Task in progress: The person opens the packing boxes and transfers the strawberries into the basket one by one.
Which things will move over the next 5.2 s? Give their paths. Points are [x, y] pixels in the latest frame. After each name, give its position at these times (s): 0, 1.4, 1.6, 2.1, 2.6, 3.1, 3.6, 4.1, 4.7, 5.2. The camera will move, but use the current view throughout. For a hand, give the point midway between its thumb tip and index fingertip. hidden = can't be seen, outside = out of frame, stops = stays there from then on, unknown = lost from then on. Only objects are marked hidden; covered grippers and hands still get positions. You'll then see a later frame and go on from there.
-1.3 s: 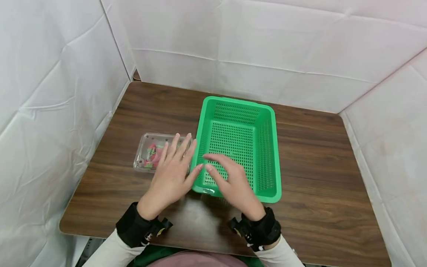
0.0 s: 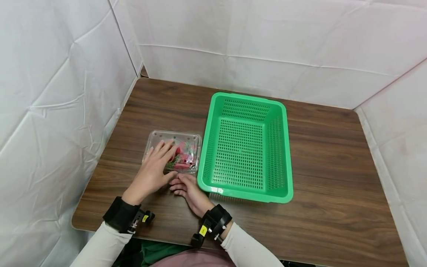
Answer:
clear plastic clamshell strawberry box: [173, 152] [173, 151] [173, 152] [173, 153] [173, 148] [174, 143] [176, 144] [175, 147] stops
left hand: [180, 158] [181, 159] [180, 155] [180, 134] [178, 113] [166, 101] [162, 115] [161, 127] [165, 134] [184, 145]
right hand: [178, 174] [177, 169] [177, 169] [176, 170] [177, 171] [172, 187] [251, 143] [290, 150] [285, 156] [286, 156]

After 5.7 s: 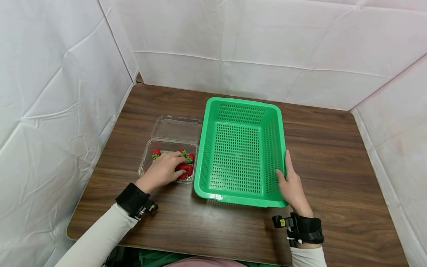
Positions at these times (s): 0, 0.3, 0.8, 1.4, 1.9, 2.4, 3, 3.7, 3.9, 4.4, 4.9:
red strawberry: [182, 166] [182, 166] [184, 162] [190, 148] [208, 146] [227, 148] [242, 162] hidden hidden hidden hidden
left hand: [190, 166] [190, 166] [192, 162] [198, 148] [214, 148] [231, 151] [239, 159] [247, 167] stops

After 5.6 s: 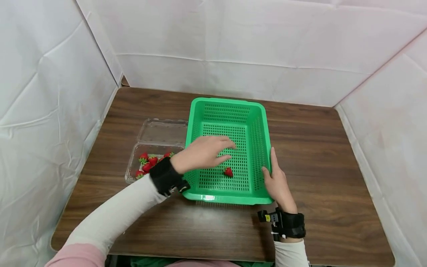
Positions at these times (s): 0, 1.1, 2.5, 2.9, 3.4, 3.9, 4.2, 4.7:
red strawberry: [177, 172] [177, 172] [177, 170] [176, 169] [173, 163] [170, 150] [175, 145] [195, 141]
left hand: [233, 153] [180, 161] [179, 169] [180, 170] [179, 163] [177, 151] [182, 147] [202, 144]

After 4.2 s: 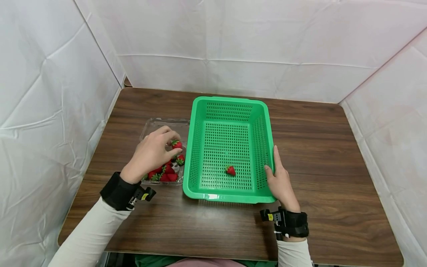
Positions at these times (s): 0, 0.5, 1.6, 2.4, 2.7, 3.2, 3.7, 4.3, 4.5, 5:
red strawberry: [177, 145] [196, 140] [220, 150] hidden hidden hidden hidden hidden hidden hidden
left hand: [184, 146] [203, 143] [224, 151] [236, 151] [237, 150] [238, 153] [237, 156] [236, 158] [237, 156] [237, 153]

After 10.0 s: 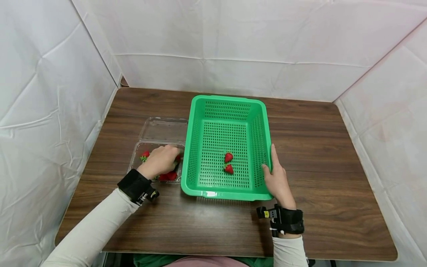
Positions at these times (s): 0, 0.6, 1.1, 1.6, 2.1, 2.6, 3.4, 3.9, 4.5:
red strawberry: [177, 158] [174, 152] [176, 139] [196, 138] [211, 136] [219, 139] hidden hidden hidden
left hand: [182, 159] [179, 150] [183, 140] [202, 139] [214, 135] [218, 139] [226, 143] [229, 148] [229, 151]

